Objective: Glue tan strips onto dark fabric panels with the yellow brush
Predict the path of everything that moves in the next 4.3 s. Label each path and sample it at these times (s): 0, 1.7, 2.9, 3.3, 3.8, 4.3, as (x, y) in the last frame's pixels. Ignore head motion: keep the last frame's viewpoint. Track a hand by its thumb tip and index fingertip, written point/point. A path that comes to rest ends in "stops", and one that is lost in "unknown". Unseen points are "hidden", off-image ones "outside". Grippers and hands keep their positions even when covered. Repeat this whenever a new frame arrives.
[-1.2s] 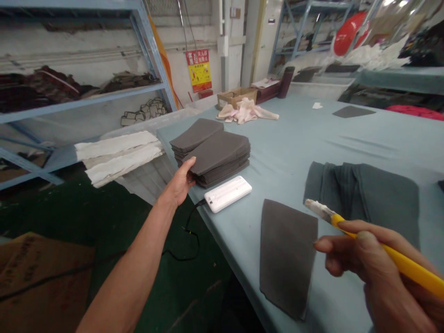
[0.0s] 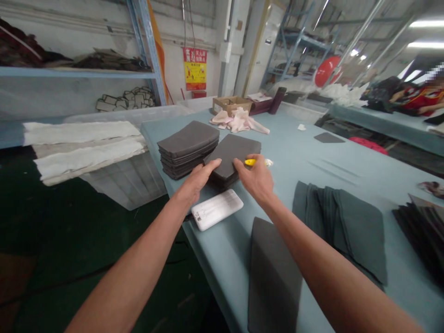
yellow glue brush: (255, 162) (303, 179) (298, 177) (299, 171) (302, 171) hidden
stack of gray fabric panels: (232, 157) (272, 171) (270, 171) (273, 170) (270, 185) (274, 187)
gray fabric panel: (273, 277) (273, 277) (269, 307) (268, 230) (268, 161) (267, 162)
left hand: (221, 161)/(221, 163) (290, 231)/(273, 208) outside/(237, 299) unknown
right hand: (236, 159)/(248, 158) (285, 173)/(284, 175) (283, 172)/(282, 174) (284, 170)/(285, 169) (288, 168)/(289, 167) unknown

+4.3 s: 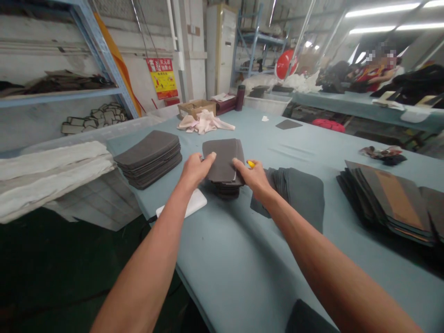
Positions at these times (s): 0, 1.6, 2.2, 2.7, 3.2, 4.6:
yellow glue brush: hidden hidden (270, 224) (272, 231) (271, 230) (313, 324)
stack of gray fabric panels: (225, 180) (222, 243) (221, 243) (220, 243) (223, 242) (227, 237)
gray fabric panel: (221, 159) (213, 220) (222, 226) (221, 228) (223, 228) (227, 222)
left hand: (217, 153)/(212, 162) (210, 218)/(213, 205) (220, 219)/(215, 193) (215, 212)/(210, 191) (219, 214)/(208, 190) (221, 223)/(240, 222)

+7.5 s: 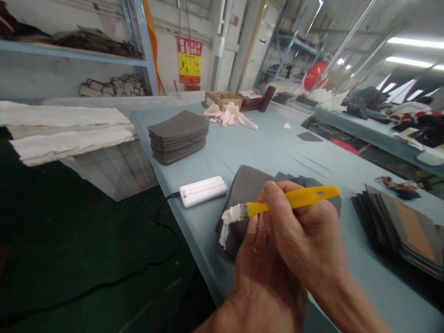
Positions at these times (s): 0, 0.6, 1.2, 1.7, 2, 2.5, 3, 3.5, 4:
yellow glue brush: (279, 203) (263, 151) (263, 155) (282, 211) (288, 168) (291, 174) outside outside outside
stack of gray fabric panels: (243, 222) (242, 221) (242, 225) (242, 218) (243, 217) (243, 218) (263, 227) stops
gray fabric panel: (248, 203) (250, 208) (250, 211) (248, 201) (251, 203) (250, 206) (267, 224) (272, 220) (271, 212)
left hand: (306, 252)/(297, 212) (312, 277)/(288, 227) (313, 278)/(290, 226) (303, 250)/(297, 215) (305, 274)/(289, 225) (307, 276)/(287, 227) (279, 213)/(282, 199) (260, 275)/(266, 242) (280, 254)/(261, 216)
right hand: (264, 183)/(260, 212) (256, 138)/(254, 158) (255, 144)/(251, 162) (266, 183)/(266, 223) (281, 151)/(268, 170) (287, 150)/(274, 175) unknown

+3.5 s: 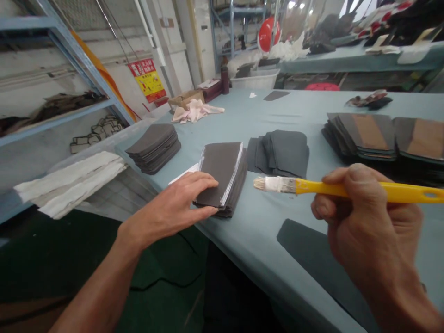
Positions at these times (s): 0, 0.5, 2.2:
yellow glue brush: (340, 190) (353, 204) outside
gray fabric panel: (218, 172) (222, 168) (355, 189)
left hand: (217, 208)/(222, 189) (231, 192)/(219, 175) (322, 227)/(331, 230)
right hand: (347, 162)/(324, 184) (350, 180)/(328, 197) outside

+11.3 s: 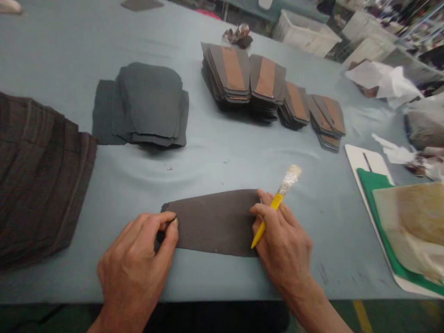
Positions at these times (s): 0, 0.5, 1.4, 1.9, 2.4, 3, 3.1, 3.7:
yellow glue brush: (275, 205) (256, 207) (261, 206) (265, 205) (246, 211) (262, 208) (262, 207) (265, 205)
left hand: (169, 222)/(172, 220) (168, 223)/(172, 220) (170, 222)/(176, 215) (217, 230)/(218, 203) (218, 229)/(217, 203) (218, 230)/(217, 203) (218, 230)/(218, 203) (201, 240)/(186, 205)
right hand: (262, 215)/(253, 213) (256, 218)/(243, 217) (256, 218)/(245, 219) (257, 217)/(249, 222) (229, 223)/(229, 228) (235, 222)/(244, 218) stops

